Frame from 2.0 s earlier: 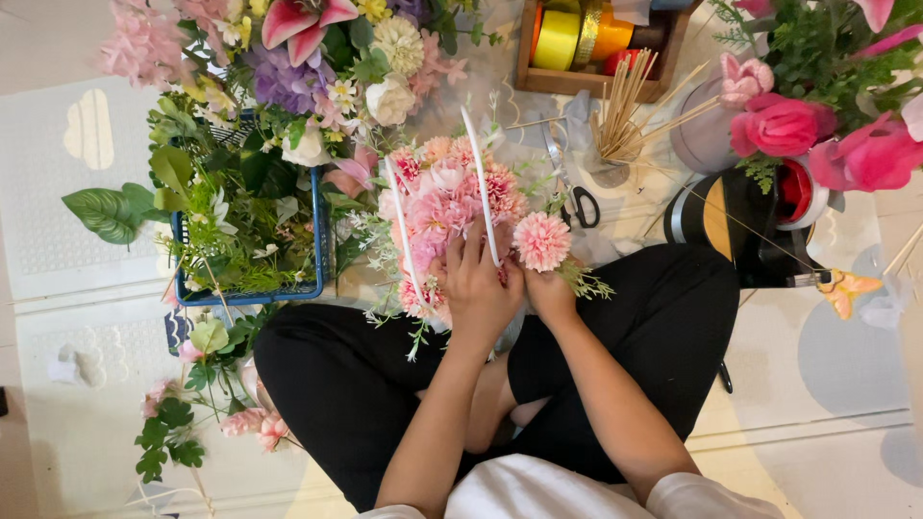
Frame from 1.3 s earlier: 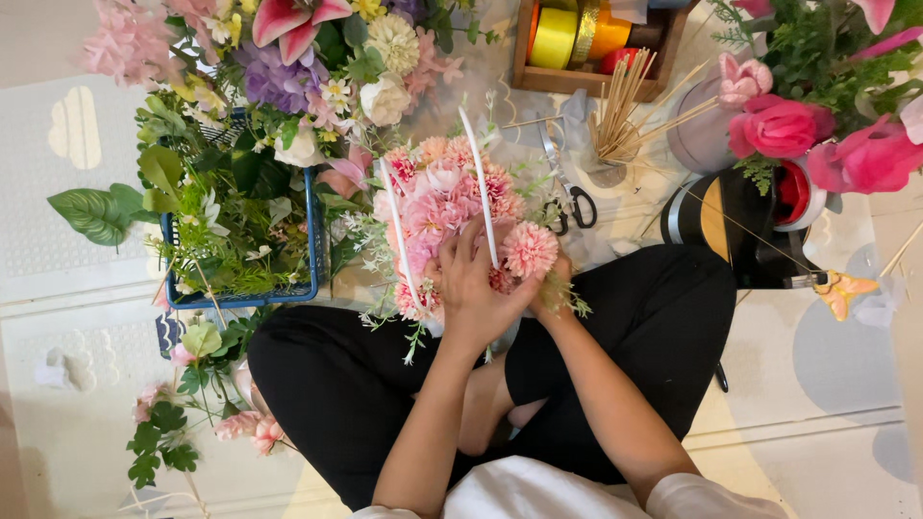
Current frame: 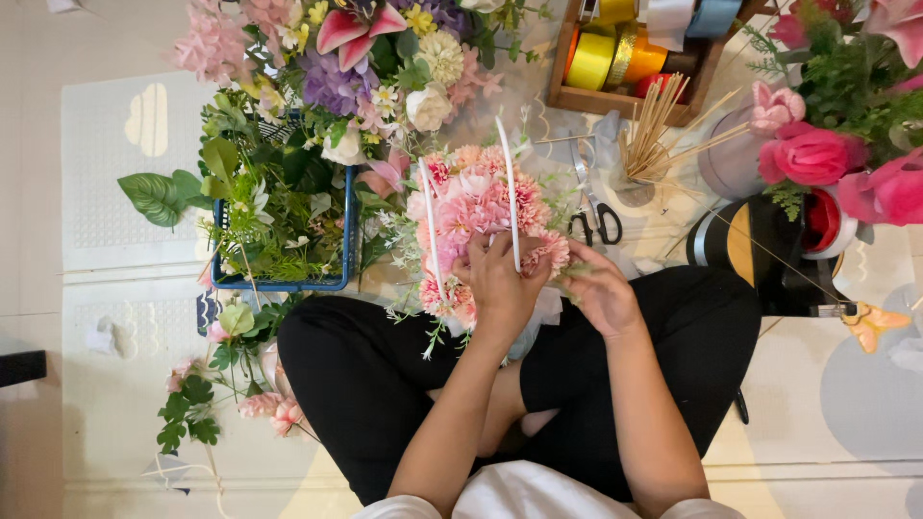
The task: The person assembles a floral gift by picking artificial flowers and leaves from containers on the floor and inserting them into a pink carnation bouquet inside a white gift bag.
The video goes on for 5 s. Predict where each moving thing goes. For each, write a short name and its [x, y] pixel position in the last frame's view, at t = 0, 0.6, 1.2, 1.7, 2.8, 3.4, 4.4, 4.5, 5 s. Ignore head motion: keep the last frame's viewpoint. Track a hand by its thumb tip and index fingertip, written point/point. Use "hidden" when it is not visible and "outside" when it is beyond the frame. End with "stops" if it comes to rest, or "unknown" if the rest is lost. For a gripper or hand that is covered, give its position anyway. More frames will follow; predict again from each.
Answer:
pink carnation stem: [545, 252] [545, 252] [547, 252] [544, 248] [550, 256] [531, 291] hidden hidden hidden
left hand: [546, 262]/[542, 251] [538, 263]/[537, 251] [539, 262]/[539, 250] [538, 261]/[537, 251] [539, 264]/[540, 256] [542, 306]/[508, 271] [439, 328]/[391, 304] [433, 324]/[423, 320] [453, 354]/[450, 356]
right hand: [581, 275]/[564, 241] [573, 258]/[563, 253] [550, 255]/[553, 237] [542, 256]/[546, 245] [540, 256]/[545, 247] [574, 258]/[580, 241] [515, 338]/[534, 304] [492, 350]/[494, 321] [490, 341]/[490, 315]

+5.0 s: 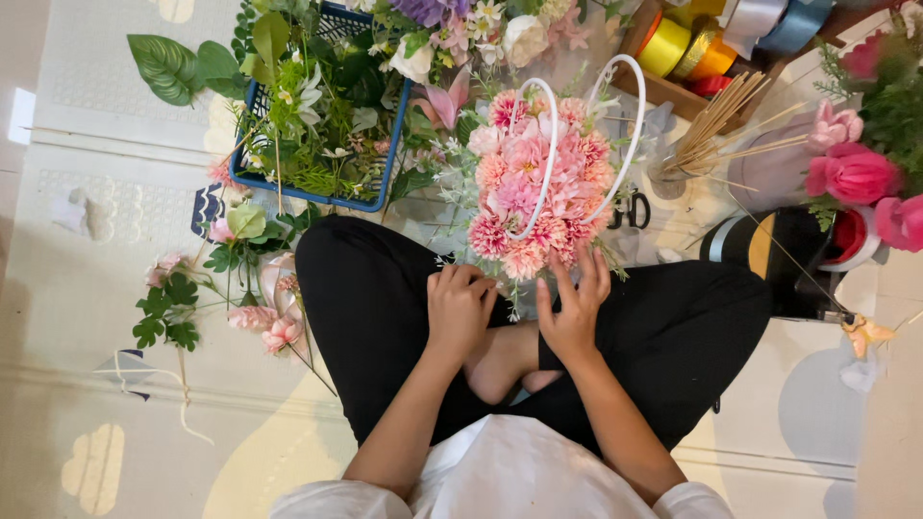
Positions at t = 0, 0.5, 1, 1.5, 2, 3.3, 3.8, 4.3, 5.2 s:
pink carnation bouquet in white gift bag: [541, 180] [544, 181] [565, 199] [565, 199] [567, 200] [585, 204] [585, 200] [586, 205] [558, 187]
pink carnation stem: [222, 170] [222, 170] [222, 170] [222, 170] [222, 170] [222, 170] [222, 170] [210, 178] [528, 291]
pink rosebud with green leaves: hidden hidden hidden [418, 154] [418, 154] [442, 111] [445, 124] stops
left hand: [496, 289]/[492, 291] [530, 257]/[490, 171] [574, 310]/[560, 252] [493, 179]/[490, 149] [427, 182]/[433, 173] [426, 168]/[433, 146] [183, 197]/[152, 167] [214, 203]/[207, 203] [526, 311]/[525, 305]
right hand: [541, 280]/[550, 253] [549, 262]/[595, 233] [637, 223]/[664, 193] [605, 271]/[624, 254] [659, 204]/[660, 196] [638, 217]/[642, 206] [635, 212]/[636, 207] [646, 201]/[643, 201] [535, 342]/[524, 336]

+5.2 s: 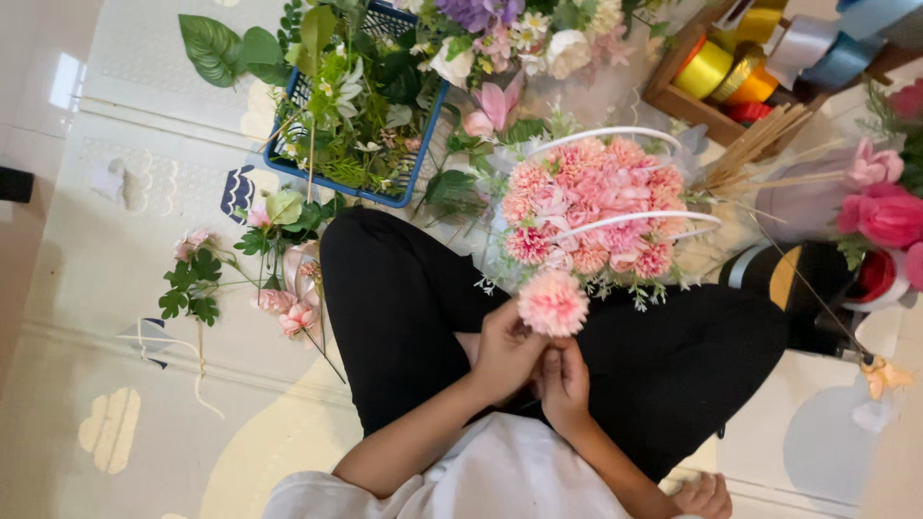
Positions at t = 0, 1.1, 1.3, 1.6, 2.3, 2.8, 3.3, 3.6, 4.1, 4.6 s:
pink carnation bouquet in white gift bag: [594, 206] [630, 210] [621, 208] [605, 200] [599, 203] [599, 203] [599, 203] [601, 196] [599, 188] [604, 189]
pink carnation stem: [552, 304] [764, 205] [724, 206] [698, 205] [780, 274] [785, 283] [723, 297] [731, 236] [781, 289] [625, 231]
left hand: [550, 325]/[550, 318] [553, 271]/[505, 219] [567, 247]/[513, 200] [552, 230]/[517, 183] [569, 301]/[565, 281] [533, 279]/[530, 271] [516, 247]/[490, 216] [552, 255]/[519, 209] [509, 266]/[485, 212] [530, 252]/[534, 239]
right hand: [554, 355]/[543, 347] [732, 258]/[721, 259] [695, 251]/[683, 250] [672, 247]/[662, 248] [706, 303]/[680, 304] [706, 304]/[681, 305] [675, 308]/[646, 310] [673, 268]/[652, 268] [701, 292]/[681, 287] [596, 280]/[577, 284]

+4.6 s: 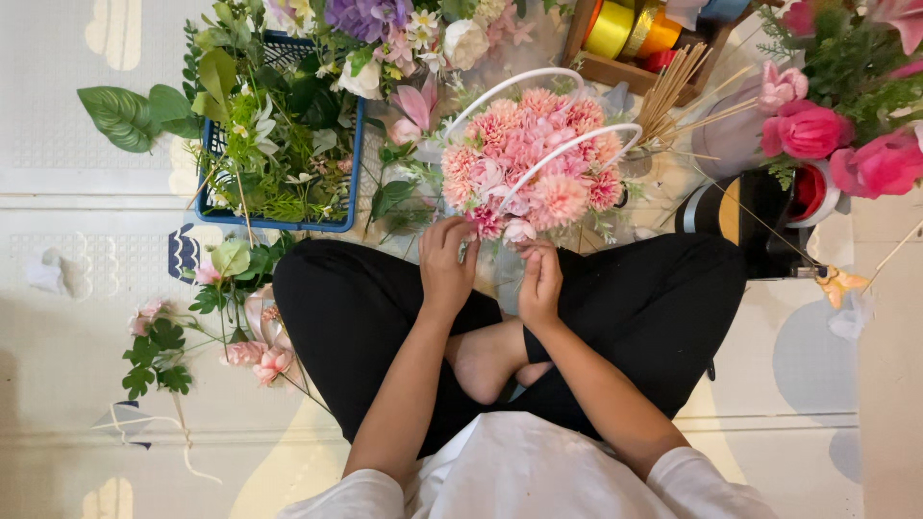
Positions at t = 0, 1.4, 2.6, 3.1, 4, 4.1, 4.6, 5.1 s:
pink carnation stem: [560, 199] [621, 212] [623, 193] [621, 194] [619, 193] [622, 191] [621, 193] [615, 195]
peach-pink rose sprig: [258, 359] [258, 359] [258, 359] [248, 354] [243, 362] [240, 363] [255, 358] [260, 369]
left hand: [475, 241]/[473, 227] [480, 251]/[466, 209] [355, 222]/[351, 210] [281, 360]/[275, 358] [282, 379]/[281, 372] [267, 363]/[269, 348] [256, 347]/[239, 347] [205, 334]/[190, 334]
right hand: [541, 253]/[525, 261] [580, 248]/[565, 249] [576, 241]/[565, 241] [572, 240]/[561, 240] [569, 239]/[559, 240] stops

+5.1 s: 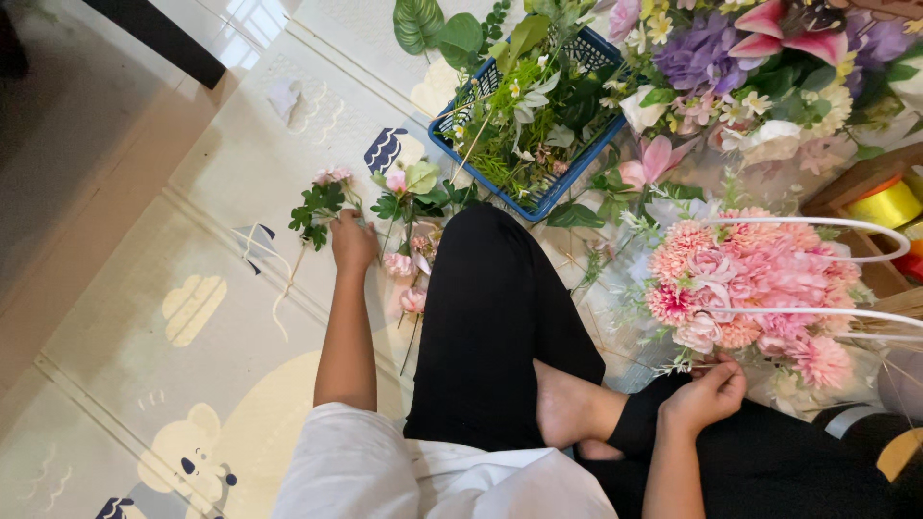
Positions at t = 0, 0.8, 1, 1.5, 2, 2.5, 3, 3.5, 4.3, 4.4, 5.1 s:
pale pink flower sprig with dark leaves: [322, 203] [415, 158] [517, 182] [391, 196] stops
small white flower on a stick: hidden [309, 247] [309, 247] [309, 247] [309, 247] [325, 254] [531, 148] [582, 144] [582, 144] [582, 144] hidden
pale green leaf sprig: hidden hidden hidden hidden hidden hidden hidden hidden [547, 74] [562, 82] [566, 142]
left hand: [368, 224]/[358, 216] [415, 216]/[430, 203] [485, 240]/[495, 227] [408, 236]/[380, 217] [407, 262]/[406, 248] [319, 266]/[309, 271] [507, 171]/[520, 155] [533, 146]/[530, 117] [544, 101]/[544, 105] [542, 108]/[544, 109] [533, 145]/[511, 133]

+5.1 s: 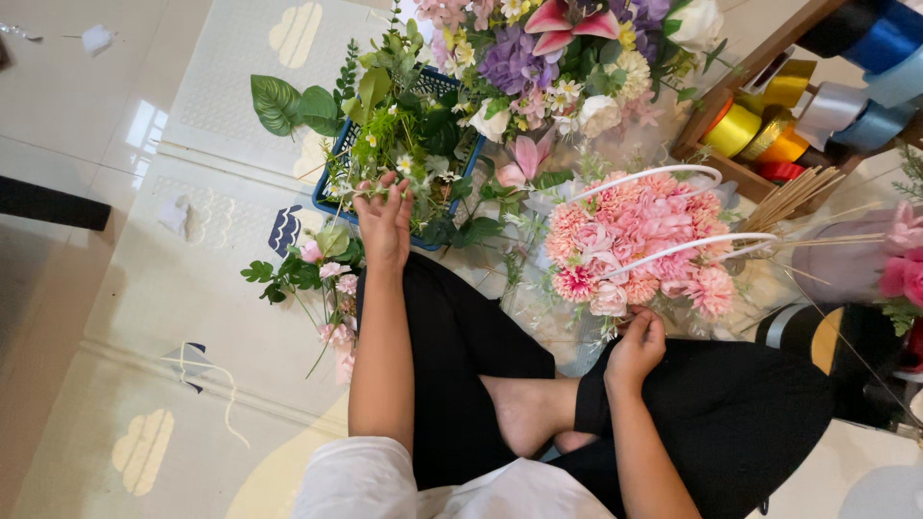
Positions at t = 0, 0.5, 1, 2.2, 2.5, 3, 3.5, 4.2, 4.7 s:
pink carnation stem: [710, 290] [710, 288] [711, 298] [685, 295] [689, 300] [688, 307] [667, 309] [658, 321] [668, 327]
pale green leaf sprig: [421, 176] [438, 179] [407, 197] [533, 275] [535, 284] [536, 292] [549, 325] [582, 338] [597, 343]
left hand: [391, 189]/[370, 184] [420, 210]/[412, 188] [366, 210]/[367, 209] [492, 298]/[498, 285] [515, 304]/[516, 302] [501, 299]/[510, 313] [553, 358]/[542, 362] [608, 379]/[604, 376] [615, 384]/[605, 393]
right hand: [648, 314]/[636, 311] [649, 317]/[636, 314] [656, 331]/[656, 319] [627, 336]/[635, 327] [628, 334]/[634, 329] [626, 338]/[633, 337] [618, 340]/[621, 337] [635, 338]/[614, 338] [656, 342]/[637, 351]

